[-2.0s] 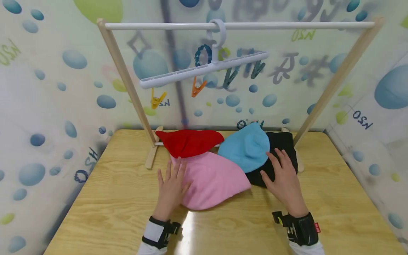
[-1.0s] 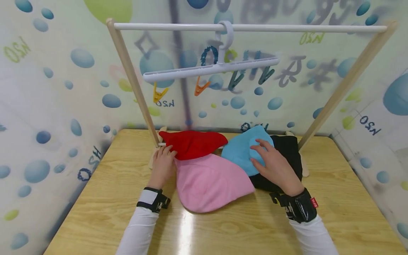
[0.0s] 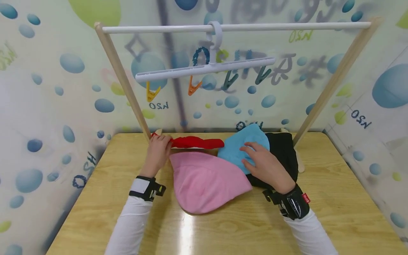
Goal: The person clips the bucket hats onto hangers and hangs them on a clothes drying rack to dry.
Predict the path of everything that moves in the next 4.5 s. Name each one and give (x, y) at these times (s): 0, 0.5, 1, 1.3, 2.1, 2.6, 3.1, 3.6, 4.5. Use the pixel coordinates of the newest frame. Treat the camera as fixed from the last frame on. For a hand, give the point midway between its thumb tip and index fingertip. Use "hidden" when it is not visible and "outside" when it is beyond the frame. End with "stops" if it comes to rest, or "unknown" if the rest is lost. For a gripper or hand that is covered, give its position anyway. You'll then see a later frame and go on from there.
red bucket hat: (187, 142) (185, 139) (174, 139) (168, 140) (146, 136) (144, 133) (145, 130) (148, 130) (152, 131)
left hand: (168, 141) (170, 133) (162, 128) (158, 126) (135, 115) (131, 111) (133, 107) (136, 106) (142, 107)
right hand: (238, 156) (232, 158) (217, 151) (201, 144) (172, 109) (162, 85) (159, 88) (157, 92) (148, 88)

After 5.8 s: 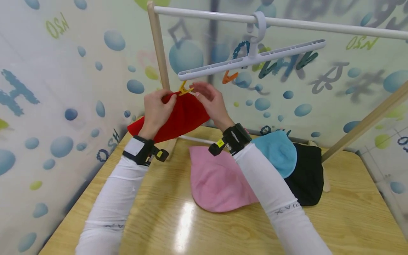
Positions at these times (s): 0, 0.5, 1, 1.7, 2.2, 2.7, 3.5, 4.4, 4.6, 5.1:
red bucket hat: (177, 116) (176, 119) (181, 122) (188, 125) (199, 130) stops
pink bucket hat: (221, 180) (221, 180) (221, 180) (221, 180) (221, 180) (221, 180) (221, 180) (226, 179) (227, 177) (230, 174)
white hanger with colored clips: (252, 60) (243, 59) stops
left hand: (172, 94) (167, 96) (167, 104) (166, 106) (180, 116) (199, 152) (199, 190) (202, 189) (202, 183) (204, 172)
right hand: (192, 89) (207, 110) (222, 116) (230, 120) (232, 122) (236, 125) (238, 131) (236, 140) (236, 141) (238, 143)

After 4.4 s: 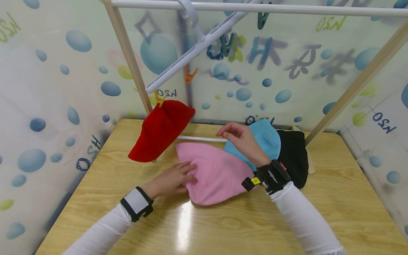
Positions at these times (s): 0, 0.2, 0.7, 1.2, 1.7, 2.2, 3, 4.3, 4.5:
pink bucket hat: (214, 174) (214, 171) (216, 168) (211, 160) (196, 142) (188, 136) (183, 124) (185, 121) (186, 121)
left hand: (190, 186) (189, 180) (189, 169) (187, 149) (176, 133) (170, 123) (168, 104) (173, 97) (176, 96)
right hand: (217, 134) (217, 134) (220, 136) (221, 137) (222, 137) (221, 134) (206, 94) (189, 75) (186, 75)

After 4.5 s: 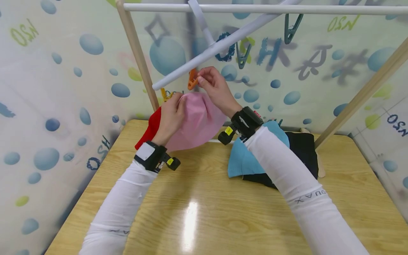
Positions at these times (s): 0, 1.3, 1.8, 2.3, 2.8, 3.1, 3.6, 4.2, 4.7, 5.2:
pink bucket hat: (194, 122) (195, 119) (193, 118) (197, 113) (199, 113) (202, 111) stops
left hand: (184, 97) (185, 89) (184, 89) (184, 91) (181, 90) (183, 91) (195, 102) (212, 115) (229, 126) (242, 136)
right hand: (195, 76) (190, 73) (191, 74) (217, 83) (246, 97) (260, 103) (279, 107) (306, 107) (309, 115) (313, 124)

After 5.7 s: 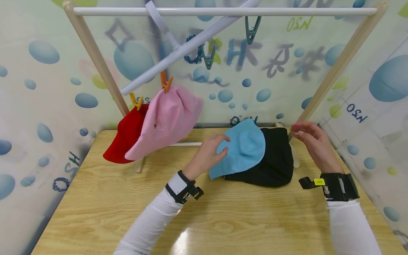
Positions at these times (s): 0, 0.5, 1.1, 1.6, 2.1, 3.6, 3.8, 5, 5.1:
light blue bucket hat: (240, 148) (240, 148) (238, 147) (234, 147) (228, 148) (215, 141) (215, 145) (210, 138) (210, 138)
left hand: (226, 145) (238, 158) (250, 164) (243, 160) (233, 167) (201, 135) (202, 133) (195, 127) (195, 127)
right hand: (293, 128) (298, 139) (294, 152) (290, 154) (282, 150) (258, 142) (256, 139) (239, 102) (237, 93)

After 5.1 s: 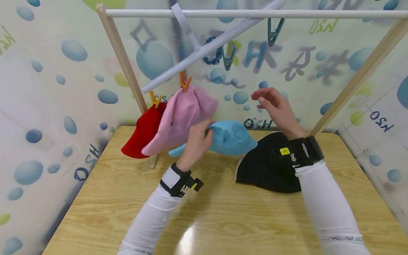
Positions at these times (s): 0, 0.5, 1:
light blue bucket hat: (225, 138) (224, 142) (220, 144)
right hand: (255, 95) (240, 60) (232, 54)

